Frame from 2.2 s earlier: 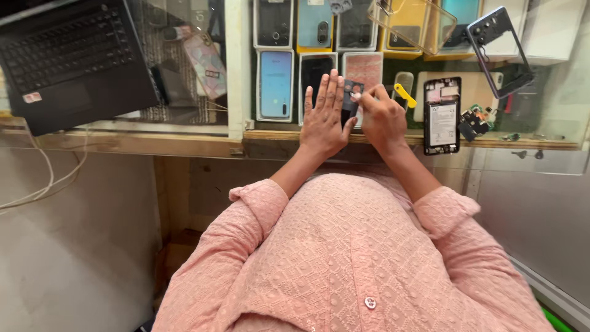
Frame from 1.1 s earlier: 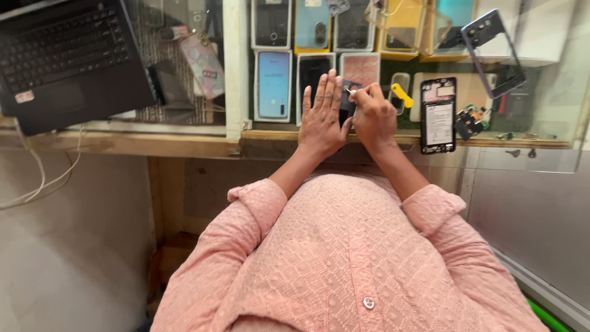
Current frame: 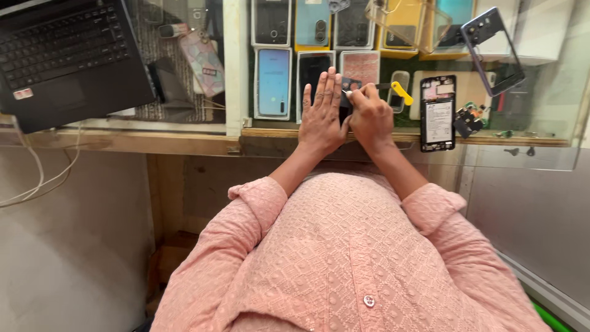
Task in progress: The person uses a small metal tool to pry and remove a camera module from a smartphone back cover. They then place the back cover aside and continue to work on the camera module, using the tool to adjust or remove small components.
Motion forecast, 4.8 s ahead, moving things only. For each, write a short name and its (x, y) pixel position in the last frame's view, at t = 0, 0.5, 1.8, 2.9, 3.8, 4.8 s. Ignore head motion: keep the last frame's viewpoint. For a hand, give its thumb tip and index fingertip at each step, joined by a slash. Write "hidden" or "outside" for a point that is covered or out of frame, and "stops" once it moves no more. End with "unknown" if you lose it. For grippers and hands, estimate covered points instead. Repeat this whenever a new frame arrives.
phone back cover, purple with black inside: (344, 105) (336, 103) (325, 100) (324, 103) (330, 104) (337, 102)
metal tweezers: (349, 94) (342, 89) hidden (330, 90) (343, 88) hidden
left hand: (350, 116)/(335, 76) (344, 113)/(325, 72) (333, 113)/(312, 70) (331, 115)/(312, 74) (339, 114)/(321, 76) (346, 114)/(328, 74)
right hand: (353, 98)/(350, 97) (347, 97)/(343, 91) (339, 94)/(334, 91) (334, 97)/(330, 93) (344, 94)/(341, 92) (352, 95)/(346, 92)

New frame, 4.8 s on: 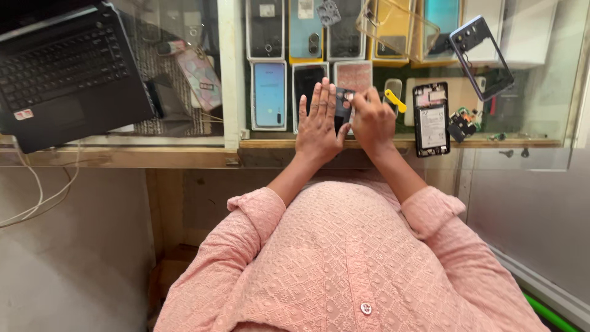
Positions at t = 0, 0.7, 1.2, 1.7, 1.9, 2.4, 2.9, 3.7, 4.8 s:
phone back cover, purple with black inside: (340, 113) (345, 113) (350, 118) (350, 119) (348, 121) (348, 117) (345, 123) (340, 128) (320, 124)
metal tweezers: hidden (358, 92) (362, 97) (366, 102) (367, 104) (371, 105) hidden hidden (378, 127)
left hand: (349, 124)/(331, 86) (354, 124)/(334, 85) (358, 129)/(339, 91) (359, 130)/(339, 93) (358, 130)/(338, 94) (356, 129)/(336, 93) (354, 133)/(333, 96) (351, 139)/(330, 101) (321, 135)/(333, 108)
right hand: (355, 105)/(349, 103) (363, 103)/(356, 100) (367, 109)/(362, 105) (371, 109)/(369, 106) (369, 107)/(367, 107) (371, 105)/(369, 104) (368, 113)/(365, 109) (364, 113)/(365, 103) (371, 124)/(368, 117)

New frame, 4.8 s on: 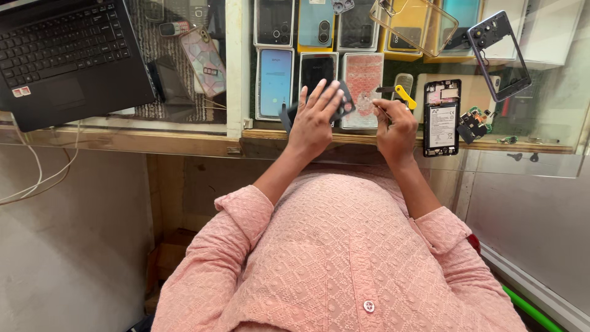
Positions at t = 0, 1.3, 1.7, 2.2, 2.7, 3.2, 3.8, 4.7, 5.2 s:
phone back cover, purple with black inside: (323, 106) (321, 105) (320, 106) (319, 105) (315, 105) (311, 106) (309, 106) stops
metal tweezers: (383, 112) (373, 111) (373, 108) (373, 110) (368, 110) (365, 108) (362, 108) (360, 109) (357, 108)
left hand: (323, 118)/(337, 90) (347, 116)/(351, 85) (345, 116)/(350, 84) (343, 114)/(348, 83) (340, 115)/(344, 83) (338, 115)/(342, 84) (336, 114)/(339, 83) (333, 113)/(336, 83) (331, 115)/(335, 84)
right hand: (376, 108)/(374, 101) (372, 113)/(361, 111) (373, 111)/(363, 109) (372, 112)/(359, 109) (368, 112)/(355, 109) (365, 113)/(352, 108) (362, 113)/(351, 109) (358, 110)/(348, 109) (358, 112)/(345, 110)

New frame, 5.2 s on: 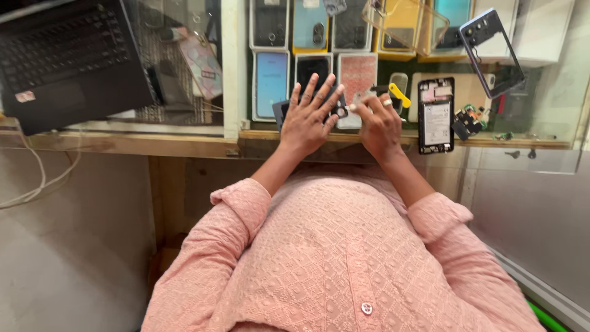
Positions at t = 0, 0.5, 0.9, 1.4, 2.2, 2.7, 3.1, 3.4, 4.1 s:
phone back cover, purple with black inside: (313, 109) (312, 110) (312, 110) (312, 110) (314, 114) (328, 123) (333, 132) (335, 143) (345, 126)
metal tweezers: (365, 111) (366, 116) (365, 111) (362, 111) (373, 104) (374, 111) (370, 129) (378, 123) (391, 58)
left hand: (338, 117)/(343, 86) (338, 118)/(341, 87) (338, 118)/(342, 88) (336, 118)/(341, 87) (337, 123)/(338, 92) (339, 132)/(327, 106) (342, 135)/(328, 114) (355, 121)/(349, 117) (367, 85)/(364, 90)
right hand: (366, 114)/(353, 112) (365, 116)/(354, 115) (367, 116)/(353, 111) (360, 113)/(348, 110) (368, 108)/(363, 100) (375, 107)/(377, 93) (356, 126)/(363, 121) (359, 125)/(361, 122) (381, 65)/(389, 86)

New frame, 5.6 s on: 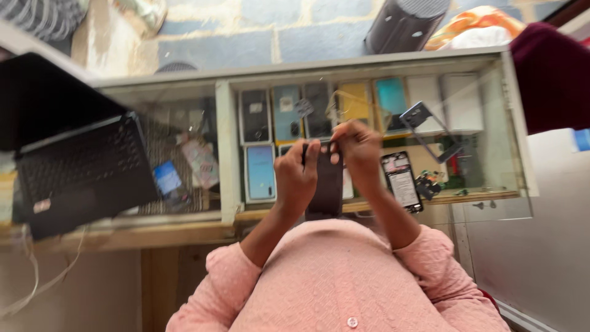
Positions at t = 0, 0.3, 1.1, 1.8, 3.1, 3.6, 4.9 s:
phone back cover, purple with black inside: (325, 182) (321, 176) (327, 172) (325, 175) (322, 195) (325, 198) (326, 208)
metal tweezers: hidden (350, 144) (364, 145) (376, 146) (398, 182) (399, 191) hidden
left hand: (317, 141)/(316, 152) (306, 135)/(312, 147) (317, 132)/(321, 142) (309, 128)/(320, 141) (305, 148)/(316, 161) (308, 153)/(319, 165) (310, 163)/(321, 174)
right hand: (338, 126)/(333, 135) (336, 143)/(333, 149) (342, 123)/(338, 139) (380, 119)/(373, 132) (429, 180)/(417, 186) (441, 187)/(418, 191) (378, 181)/(380, 185)

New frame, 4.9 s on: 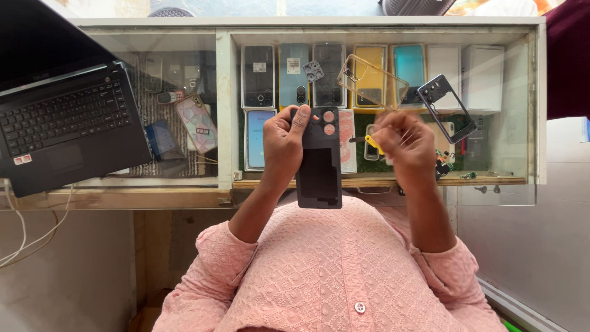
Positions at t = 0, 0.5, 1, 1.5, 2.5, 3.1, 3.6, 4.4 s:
phone back cover, purple with black inside: (319, 158) (317, 170) (314, 164) (320, 171) (327, 157) (300, 162) (312, 153) (313, 165)
metal tweezers: hidden hidden (371, 130) (354, 138) (359, 139) (362, 122) (358, 129) (363, 130)
left hand: (305, 107)/(316, 121) (310, 115)/(324, 121) (310, 116)/(317, 111) (342, 128)/(340, 124) (345, 118)/(344, 120) (326, 99)/(318, 116) (303, 92)/(317, 93) (310, 132)/(337, 141)
right hand: (377, 131)/(378, 136) (373, 125)/(366, 128) (366, 131)/(371, 122) (339, 132)/(347, 125) (345, 136)/(354, 132) (360, 125)/(359, 129) (343, 129)/(343, 137) (346, 136)/(345, 140)

